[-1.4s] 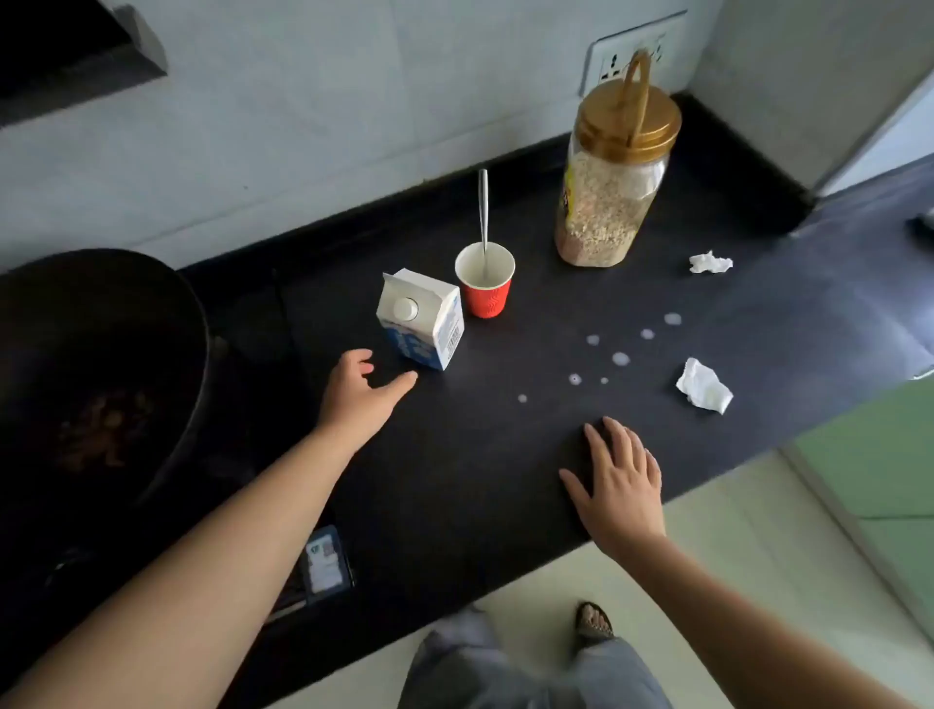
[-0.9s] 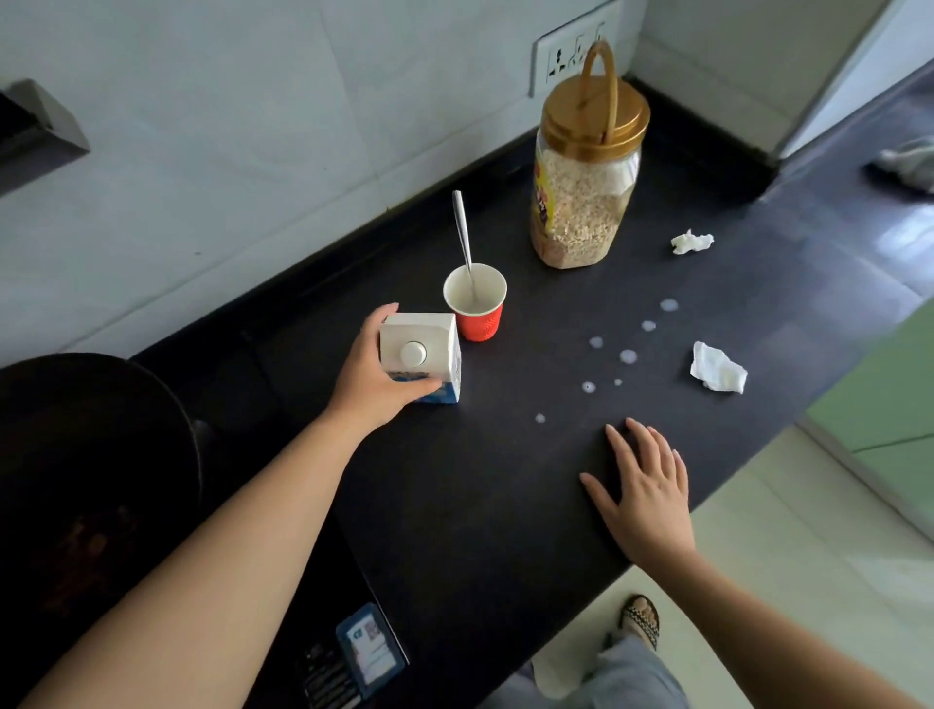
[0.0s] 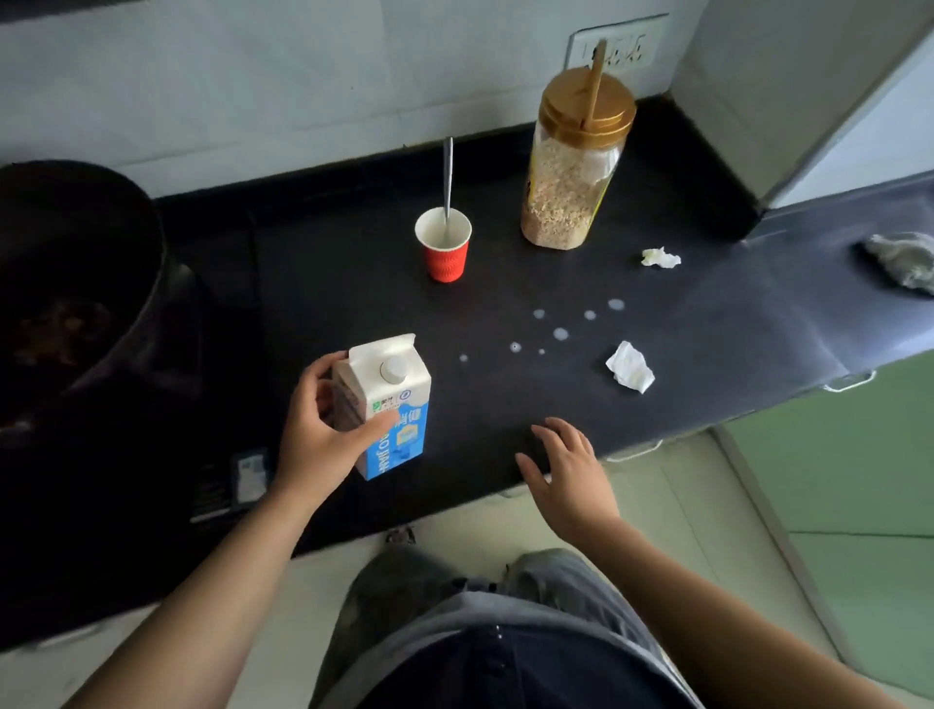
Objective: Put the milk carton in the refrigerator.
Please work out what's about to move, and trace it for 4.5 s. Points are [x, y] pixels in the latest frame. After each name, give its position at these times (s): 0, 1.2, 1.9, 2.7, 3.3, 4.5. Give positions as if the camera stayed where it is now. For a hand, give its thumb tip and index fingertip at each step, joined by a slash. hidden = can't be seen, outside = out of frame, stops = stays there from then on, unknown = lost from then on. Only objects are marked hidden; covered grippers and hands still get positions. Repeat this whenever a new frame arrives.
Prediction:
blue and white milk carton: [384, 408] outside hidden hidden hidden hidden
left hand: [399, 420]/[355, 360] outside unknown
right hand: [519, 450]/[535, 419] outside unknown

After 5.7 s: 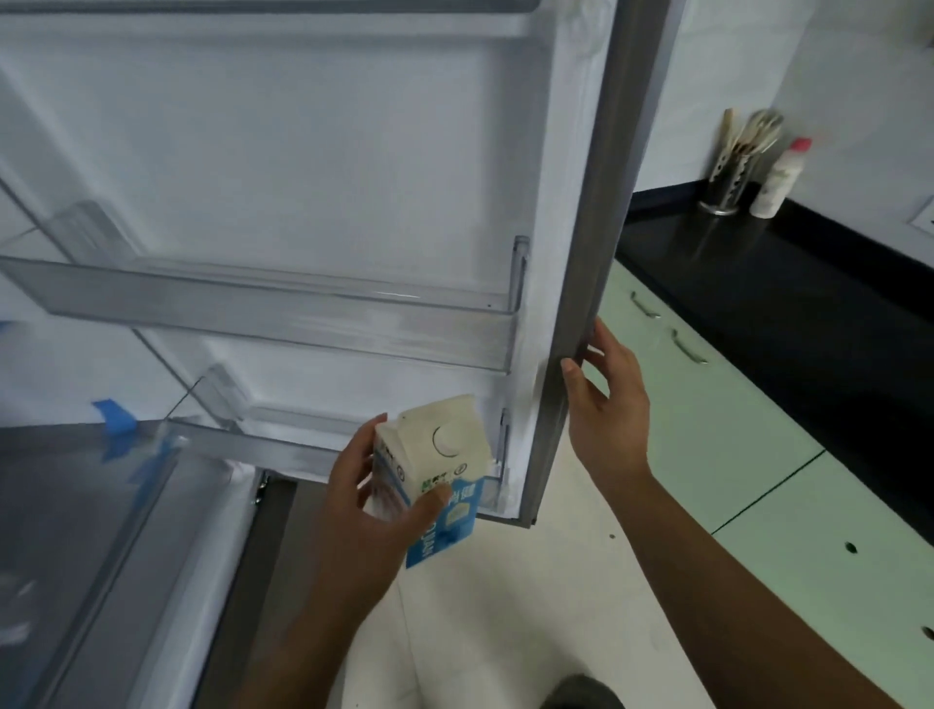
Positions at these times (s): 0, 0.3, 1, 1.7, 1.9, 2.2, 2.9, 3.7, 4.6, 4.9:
blue and white milk carton: [433, 477] [468, 419] [468, 468] outside outside outside outside outside hidden hidden
grey upper refrigerator door: [358, 241] [369, 231] [316, 253] stops
left hand: [440, 499]/[399, 429] [471, 437]/[426, 391] [469, 476]/[404, 461] outside outside outside outside outside [296, 248]/[287, 253] [221, 327]/[214, 299]
right hand: [571, 361]/[596, 315] [569, 319]/[585, 274] [491, 406]/[477, 387] [15, 420]/outside outside outside outside [14, 247]/[16, 200] [429, 274]/[413, 248] [381, 356]/[382, 314]

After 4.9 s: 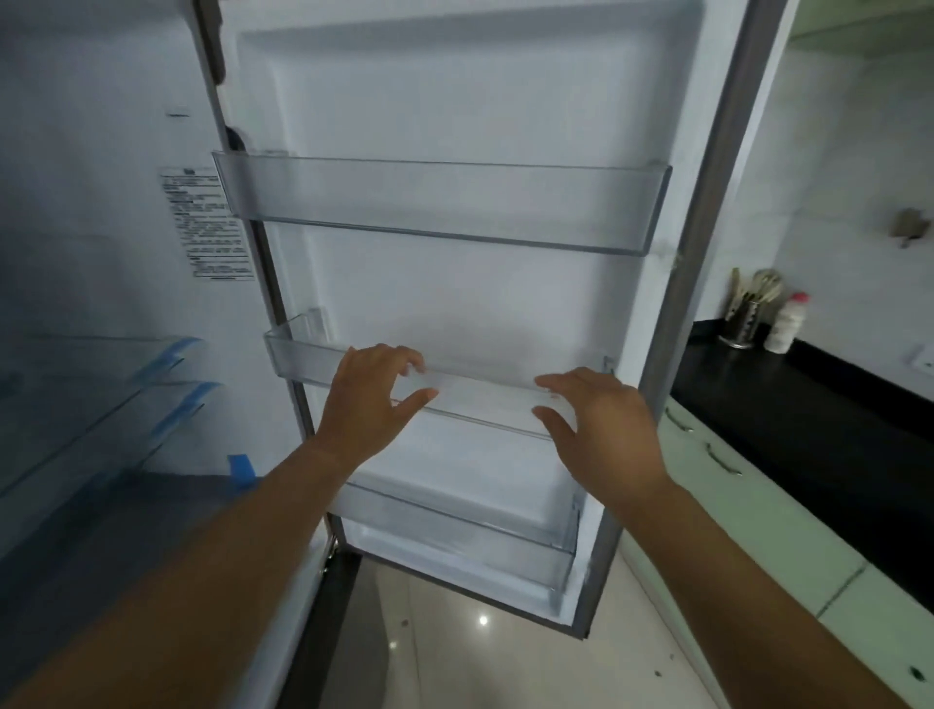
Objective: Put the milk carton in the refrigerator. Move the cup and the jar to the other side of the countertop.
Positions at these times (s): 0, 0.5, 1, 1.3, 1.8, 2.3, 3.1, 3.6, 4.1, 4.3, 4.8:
grey upper refrigerator door: [474, 307] [434, 345] [483, 436] [337, 500] outside outside outside outside hidden hidden hidden
left hand: [437, 384]/[422, 369] [485, 526]/[488, 487] [345, 629]/[339, 556] outside outside outside unknown
right hand: [539, 408]/[537, 383] [619, 448]/[680, 403] [532, 568]/[638, 451] outside/[438, 581] outside outside unknown

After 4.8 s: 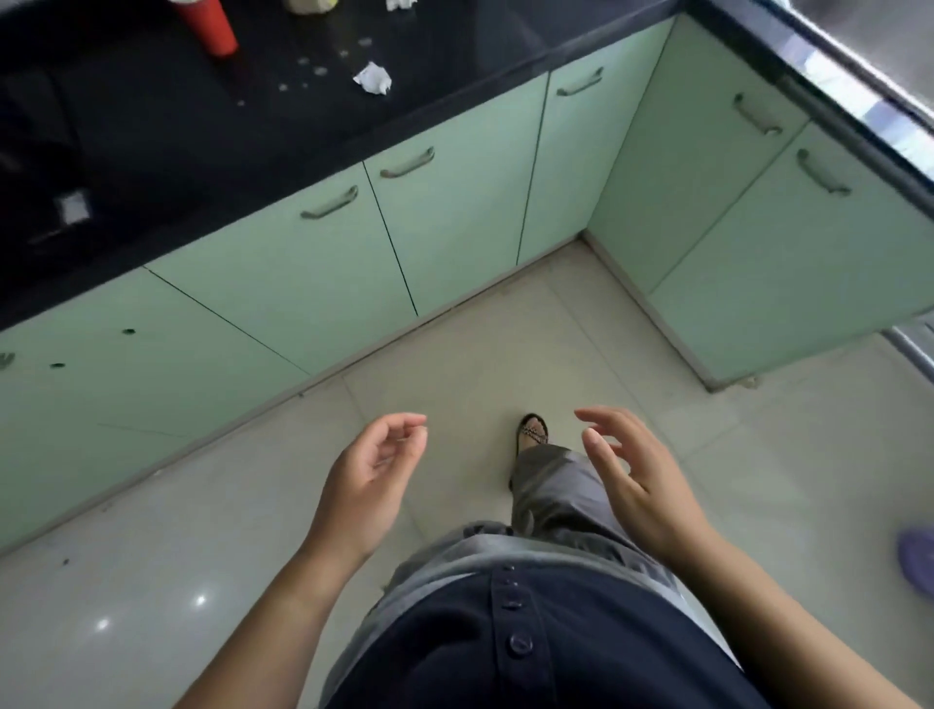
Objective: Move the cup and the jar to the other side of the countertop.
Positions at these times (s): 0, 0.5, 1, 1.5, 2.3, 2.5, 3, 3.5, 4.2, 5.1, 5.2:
red paper cup: [209, 23] [209, 23] [209, 23] [214, 23] [214, 7] outside outside [414, 30] [396, 324] outside outside
oat jar with gold lid: [311, 6] [311, 6] [311, 6] [330, 7] [343, 8] [349, 11] [377, 1] [519, 92] [462, 282] [74, 547] [36, 552]
metal spoon: hidden outside outside outside outside outside outside outside [338, 238] outside outside
left hand: [426, 435]/[433, 428] [383, 98]/[385, 102] outside outside outside outside outside outside [412, 273]/[361, 271] outside outside
right hand: [583, 429]/[568, 419] [482, 55]/[476, 72] outside outside outside outside outside outside [443, 201]/[452, 207] outside outside

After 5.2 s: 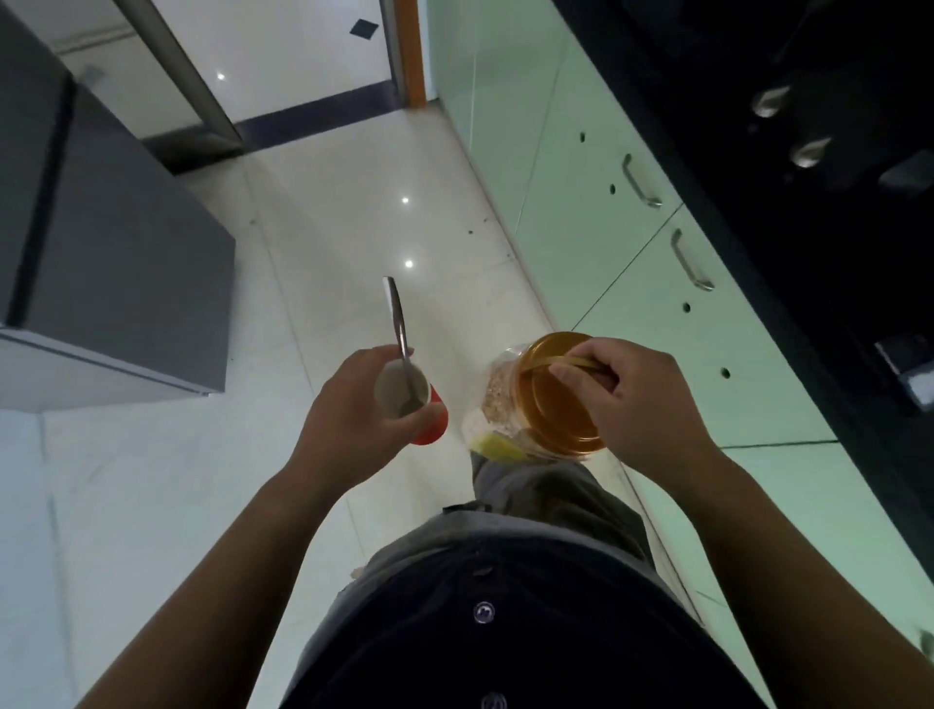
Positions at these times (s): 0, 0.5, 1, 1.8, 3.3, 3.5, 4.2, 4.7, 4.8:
red paper cup: [412, 401] [396, 155] outside outside outside stops
oat jar with gold lid: [537, 398] [510, 157] outside outside outside stops
metal spoon: [398, 330] [376, 52] outside outside outside outside outside outside outside
left hand: [445, 406]/[416, 352] [424, 105]/[390, 76] outside outside outside outside outside stops
right hand: [552, 368]/[558, 368] [500, 76]/[504, 89] outside outside outside outside outside outside outside

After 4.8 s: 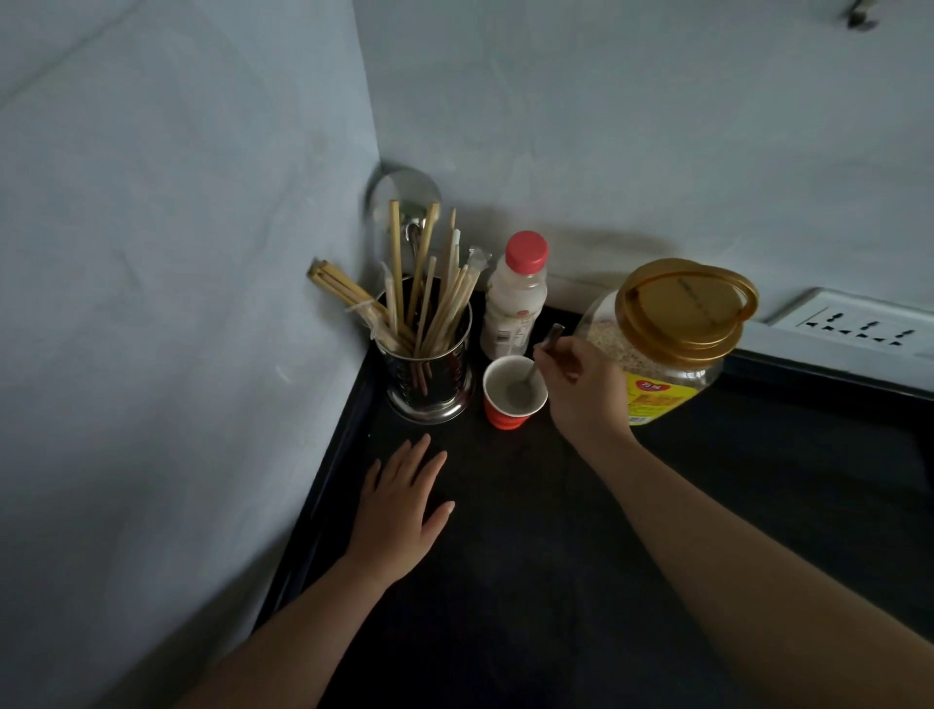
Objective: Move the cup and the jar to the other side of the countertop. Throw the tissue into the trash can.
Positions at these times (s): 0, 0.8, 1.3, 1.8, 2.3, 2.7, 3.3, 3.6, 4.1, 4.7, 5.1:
metal spoon: [541, 357] [475, 285] [463, 329] hidden hidden hidden hidden hidden hidden hidden hidden
left hand: [449, 501]/[441, 451] [422, 509]/[423, 460] [423, 511]/[423, 466] [545, 646]/[542, 606] outside outside outside unknown
right hand: [539, 351]/[537, 350] [466, 287]/[471, 287] [492, 379]/[501, 358] [672, 632]/[652, 601] outside outside unknown

